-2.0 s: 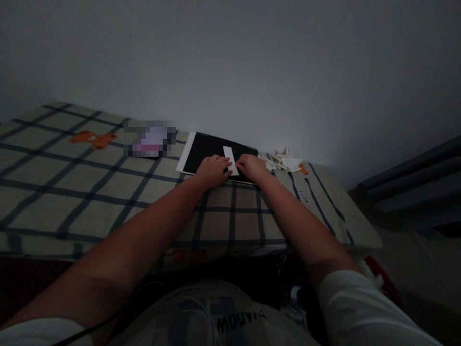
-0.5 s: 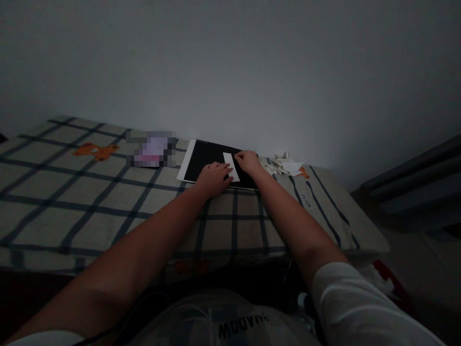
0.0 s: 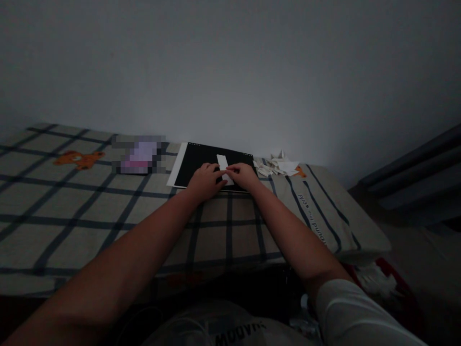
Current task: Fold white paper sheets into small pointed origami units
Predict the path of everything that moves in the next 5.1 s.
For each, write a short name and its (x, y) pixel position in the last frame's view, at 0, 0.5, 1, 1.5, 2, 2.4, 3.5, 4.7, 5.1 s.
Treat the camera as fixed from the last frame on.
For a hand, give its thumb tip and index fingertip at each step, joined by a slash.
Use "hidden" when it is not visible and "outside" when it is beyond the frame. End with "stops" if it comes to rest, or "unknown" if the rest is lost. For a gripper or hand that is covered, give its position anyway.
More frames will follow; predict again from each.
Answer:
left hand: (226, 181)/(226, 172) (226, 181)/(228, 170) (226, 174)/(226, 163) (223, 165)/(221, 169) (232, 168)/(228, 160) (228, 167)/(221, 159) (219, 164)/(214, 150) (225, 182)/(226, 182) (225, 183)/(226, 182)
right hand: (228, 171)/(226, 169) (232, 165)/(231, 158) (232, 168)/(228, 161) (227, 167)/(227, 163) (227, 162)/(223, 165) (229, 160)/(232, 163) (230, 163)/(232, 165) (228, 175)/(223, 168) (227, 175)/(223, 168)

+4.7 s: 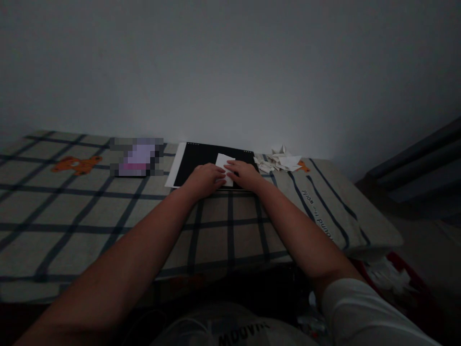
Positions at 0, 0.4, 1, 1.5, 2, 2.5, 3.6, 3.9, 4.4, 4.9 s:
left hand: (225, 181)/(226, 181) (225, 182)/(226, 181) (221, 177)/(223, 173) (217, 175)/(222, 172) (210, 172)/(217, 168) (218, 175)/(220, 170) (218, 159)/(219, 159) (220, 160)/(219, 158) (215, 160)/(221, 158) (221, 162)/(218, 154)
right hand: (228, 174)/(223, 167) (227, 174)/(223, 166) (228, 172)/(224, 169) (231, 173)/(228, 169) (232, 173)/(227, 166) (230, 173)/(225, 164) (231, 157)/(227, 163) (229, 161)/(230, 162) (234, 161)/(232, 159) (232, 157)/(226, 155)

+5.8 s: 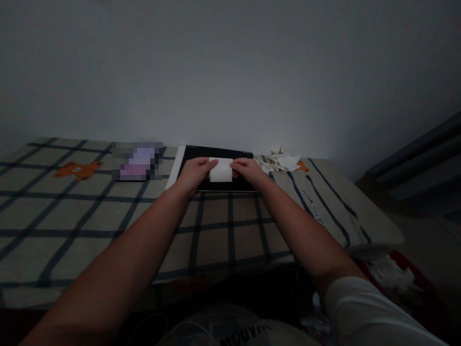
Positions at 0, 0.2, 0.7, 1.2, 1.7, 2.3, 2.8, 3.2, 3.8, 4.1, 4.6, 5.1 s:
small folded white paper sheet: (221, 170) (221, 170) (223, 169) (224, 167) (224, 167) (225, 164) (223, 160) (227, 156) (228, 155) (226, 156) (222, 159) (220, 159)
left hand: (220, 160)/(217, 165) (220, 161)/(218, 164) (216, 159)/(215, 160) (216, 159)/(216, 160) (216, 161)/(214, 162) (220, 163)/(216, 165) (216, 160)/(213, 161) (217, 162)/(216, 164) (220, 166)/(218, 165) (217, 165)/(216, 167) (213, 159)/(212, 160) (209, 158)/(209, 159)
right hand: (229, 166)/(231, 171) (229, 164)/(230, 170) (230, 163)/(231, 168) (231, 161)/(232, 167) (232, 160)/(233, 166) (233, 157)/(235, 165) (230, 161)/(232, 166) (233, 158)/(235, 163) (234, 157)/(235, 162) (233, 158)/(234, 163) (230, 161)/(231, 166) (227, 169)/(230, 174)

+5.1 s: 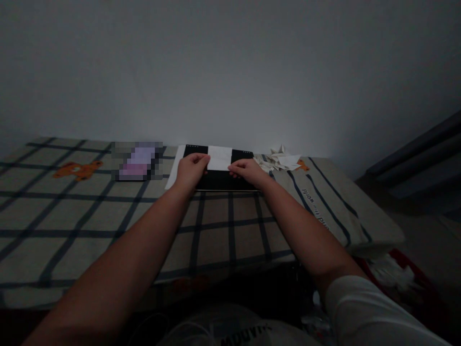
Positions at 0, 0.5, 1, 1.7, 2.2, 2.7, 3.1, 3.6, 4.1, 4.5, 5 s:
small folded white paper sheet: (220, 159) (223, 169) (223, 170) (222, 170) (223, 174) stops
left hand: (209, 157)/(209, 159) (215, 164)/(215, 165) (221, 165)/(219, 164) (219, 167)/(219, 162) (222, 170)/(222, 163) (223, 170)/(224, 165) (222, 170)/(224, 165) (221, 170)/(224, 166) stops
right hand: (227, 168)/(230, 173) (228, 166)/(225, 161) (227, 173)/(219, 160) (229, 173)/(221, 166) (228, 168)/(224, 169) (230, 166)/(226, 166) stops

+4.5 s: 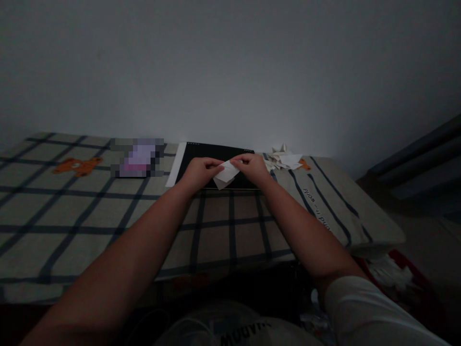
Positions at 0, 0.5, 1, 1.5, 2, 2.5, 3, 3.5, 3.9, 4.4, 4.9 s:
small folded white paper sheet: (226, 174) (226, 175) (227, 175) (225, 179) (224, 181) (224, 183) (225, 186) (227, 189) (227, 188) (229, 184) (223, 162)
left hand: (224, 168)/(225, 165) (225, 168)/(225, 167) (224, 168)/(226, 166) (222, 171)/(223, 170) (223, 173)/(224, 173) (225, 174)/(223, 175) (225, 175)/(225, 177) (225, 177)/(226, 179) (225, 177)/(227, 179) (223, 177)/(223, 179) (216, 165)/(213, 163)
right hand: (231, 161)/(230, 163) (230, 163)/(230, 163) (232, 162)/(230, 163) (229, 166)/(227, 167) (229, 171)/(226, 172) (228, 172)/(226, 173) (228, 171)/(227, 174) (231, 180)/(224, 176) (238, 181)/(224, 175) (236, 177)/(224, 168) (232, 161)/(232, 152)

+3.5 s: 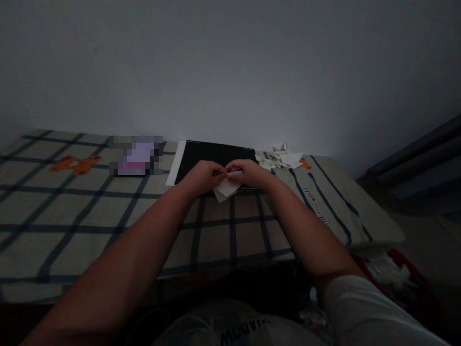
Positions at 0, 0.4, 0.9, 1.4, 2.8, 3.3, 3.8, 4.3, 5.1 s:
small folded white paper sheet: (227, 187) (227, 187) (229, 183) (224, 161) (227, 164) stops
left hand: (225, 176)/(226, 178) (225, 176)/(227, 178) (223, 175)/(223, 177) (216, 163)/(213, 161) (223, 176)/(224, 173) (227, 184)/(227, 174) (232, 189)/(229, 173) (233, 190)/(230, 172) (233, 194)/(230, 175)
right hand: (231, 179)/(224, 175) (238, 180)/(224, 174) (236, 175)/(224, 167) (232, 159)/(232, 151) (236, 161)/(234, 162) (238, 163)/(236, 165) (235, 167)/(235, 169) stops

